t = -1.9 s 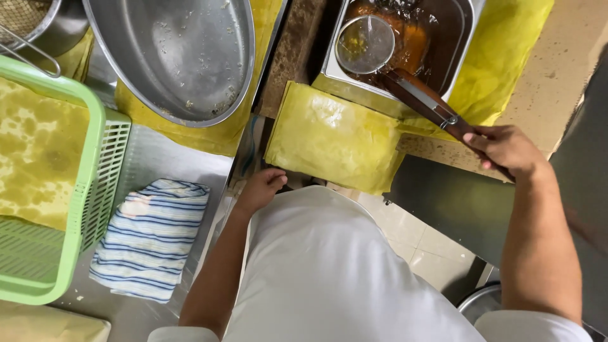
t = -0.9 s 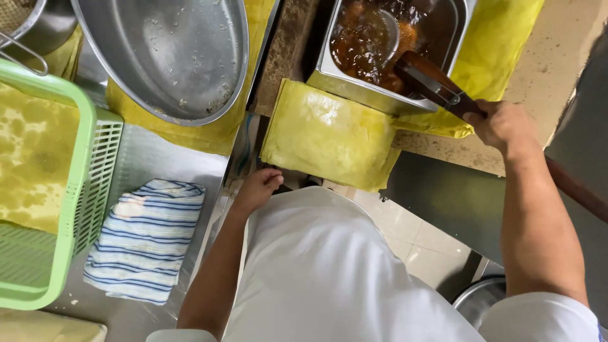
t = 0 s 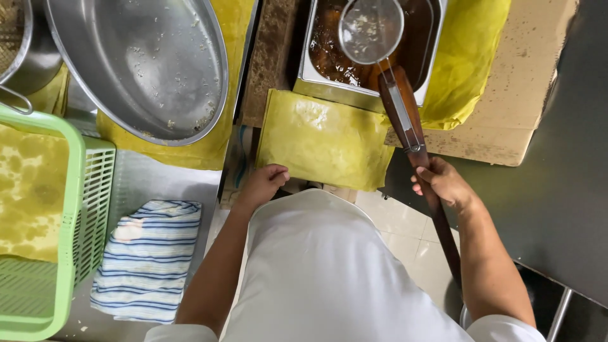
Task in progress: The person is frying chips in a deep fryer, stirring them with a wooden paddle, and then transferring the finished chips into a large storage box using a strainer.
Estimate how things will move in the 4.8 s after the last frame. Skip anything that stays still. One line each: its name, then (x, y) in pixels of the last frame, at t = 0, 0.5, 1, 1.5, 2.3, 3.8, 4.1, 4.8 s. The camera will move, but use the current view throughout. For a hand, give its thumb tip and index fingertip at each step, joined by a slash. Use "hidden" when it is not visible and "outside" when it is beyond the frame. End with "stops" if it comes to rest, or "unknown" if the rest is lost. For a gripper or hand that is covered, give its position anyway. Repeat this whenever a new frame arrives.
mesh skimmer with long wooden handle: (415, 150) (480, 107) (428, 95) (419, 114) (472, 95) (487, 58) (468, 88) (392, 130)
left hand: (286, 174)/(288, 170) (281, 183)/(281, 181) (274, 187)/(274, 184) (278, 184)/(278, 182) (276, 187)/(277, 186) (194, 208)/(201, 211) (175, 211)/(187, 218) (315, 167)/(312, 165)
right hand: (419, 165)/(419, 166) (477, 117)/(491, 123) (427, 105)/(436, 105) (423, 123)/(423, 128) (473, 106)/(486, 109) (499, 69)/(511, 70) (467, 96)/(483, 88) (396, 141)/(397, 142)

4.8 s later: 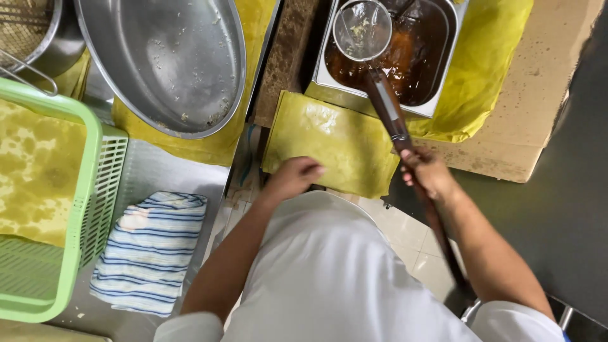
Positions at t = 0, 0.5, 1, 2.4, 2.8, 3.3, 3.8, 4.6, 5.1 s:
mesh skimmer with long wooden handle: (401, 140) (364, 112) (388, 110) (340, 147) (327, 146) (363, 140) (489, 113) (480, 123) (483, 106)
left hand: (323, 169)/(321, 168) (367, 119)/(360, 133) (350, 127)/(347, 119) (195, 139)/(152, 135) (193, 139)/(153, 132) (208, 153)/(170, 144) (273, 168)/(266, 154) (279, 169)/(272, 160) (272, 170)/(265, 159)
right hand: (404, 151)/(405, 151) (362, 124)/(353, 123) (393, 129)/(388, 128) (356, 177)/(352, 150) (349, 170)/(343, 146) (376, 165)/(374, 145) (496, 141)/(501, 128) (504, 142)/(494, 124) (509, 122)/(495, 104)

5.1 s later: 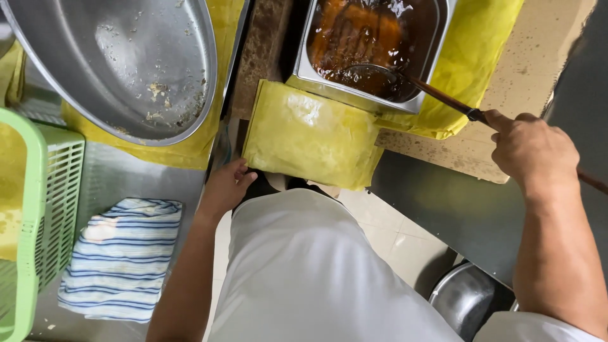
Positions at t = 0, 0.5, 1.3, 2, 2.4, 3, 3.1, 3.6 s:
mesh skimmer with long wooden handle: (476, 115) (476, 82) (459, 123) (377, 130) (306, 101) (309, 21) (313, 24) (320, 82)
left hand: (254, 175)/(246, 161) (254, 179)/(248, 166) (260, 186)/(253, 172) (389, 141)/(378, 158) (297, 141)/(292, 141) (279, 25)/(284, 15) (275, 35)/(282, 23) (282, 99)/(290, 77)
right hand: (501, 134)/(488, 112) (497, 111)/(485, 82) (471, 140)/(463, 124) (377, 144)/(370, 139) (357, 164)/(355, 148) (370, 232)/(368, 226) (371, 229)/(368, 221) (377, 206)/(374, 198)

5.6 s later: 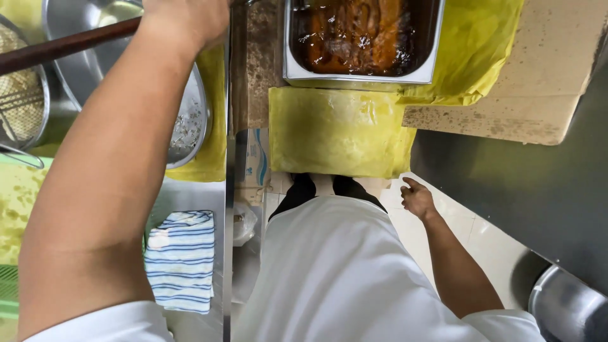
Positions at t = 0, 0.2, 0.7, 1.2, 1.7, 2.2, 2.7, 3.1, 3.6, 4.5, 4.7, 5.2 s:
mesh skimmer with long wooden handle: (190, 14) (252, 10) (292, 59) (261, 55) (241, 22) (239, 26) (253, 20) (279, 59) (299, 90) (349, 111) (385, 116) (398, 93)
left hand: (195, 24)/(210, 22) (198, 21)/(217, 20) (268, 68)/(270, 69) (224, 74)/(236, 73) (200, 44)/(204, 45) (187, 48)/(203, 42) (232, 33)/(226, 35) (254, 71)/(250, 71) (282, 117)/(280, 107) (357, 150)/(364, 152) (334, 184)/(341, 175) (247, 214)/(249, 201)
right hand: (403, 188)/(403, 182) (405, 195)/(403, 188) (404, 191)/(401, 183) (403, 191)/(399, 184) (400, 191)/(397, 184) (400, 194)/(397, 187) (400, 193)/(399, 188) (401, 198)/(400, 193) (396, 184)/(394, 178) (355, 132)/(356, 141) (394, 140)/(397, 140) (410, 119)/(414, 127)

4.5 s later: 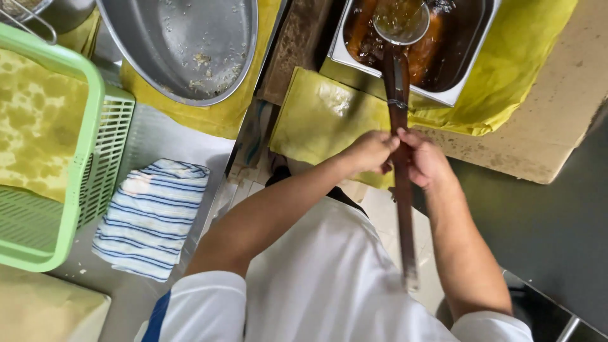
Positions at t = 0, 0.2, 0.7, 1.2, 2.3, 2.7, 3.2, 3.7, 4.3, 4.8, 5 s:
mesh skimmer with long wooden handle: (397, 105) (431, 118) (455, 99) (440, 88) (459, 101) (491, 97) (470, 75) (438, 85) (455, 85) (484, 88) (473, 87)
left hand: (393, 143)/(397, 148) (364, 170)/(366, 165) (256, 181)/(256, 170) (250, 192)/(249, 189) (250, 202)/(251, 201) (251, 210)/(252, 208) (248, 215)/(249, 215) (250, 213)/(249, 214) (247, 216)/(247, 214) (249, 202)/(250, 200) (249, 205)/(249, 203)
right hand: (398, 125)/(394, 135) (434, 142)/(434, 144) (460, 124)/(460, 133) (452, 115)/(457, 125) (491, 130)/(486, 137) (502, 135)/(505, 148) (477, 109)/(475, 118) (446, 118)/(453, 117) (486, 110)/(489, 125) (493, 123)/(495, 137) (482, 120)/(480, 131)

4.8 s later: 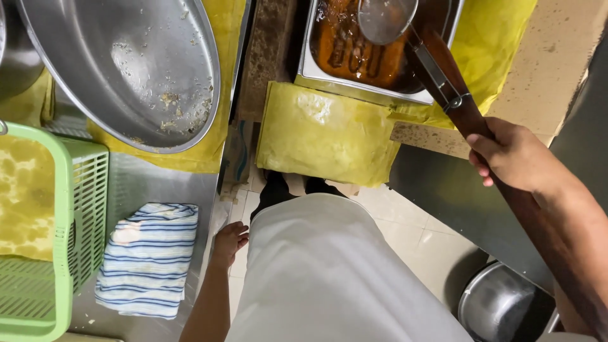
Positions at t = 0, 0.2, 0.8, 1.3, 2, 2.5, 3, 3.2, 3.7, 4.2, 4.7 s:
mesh skimmer with long wooden handle: (458, 103) (447, 101) (420, 101) (407, 105) (457, 144) (472, 143) (423, 159) (419, 158) (312, 151) (334, 152) (475, 121)
left hand: (243, 227)/(244, 224) (243, 230)/(243, 227) (245, 241)/(246, 237) (250, 243)/(250, 238) (247, 230)/(253, 234) (193, 225)/(199, 227) (169, 220)/(182, 232) (168, 218)/(182, 229) (172, 239)/(172, 221) (168, 218)/(182, 227) (171, 217)/(181, 227)
right hand: (471, 137)/(474, 151) (459, 134)/(459, 144) (431, 131)/(435, 142) (423, 132)/(427, 145) (460, 182)/(459, 189) (473, 187)/(470, 190) (428, 192)/(421, 193) (419, 194)/(420, 202) (344, 187)/(342, 156) (352, 191)/(355, 169) (485, 156)/(491, 145)

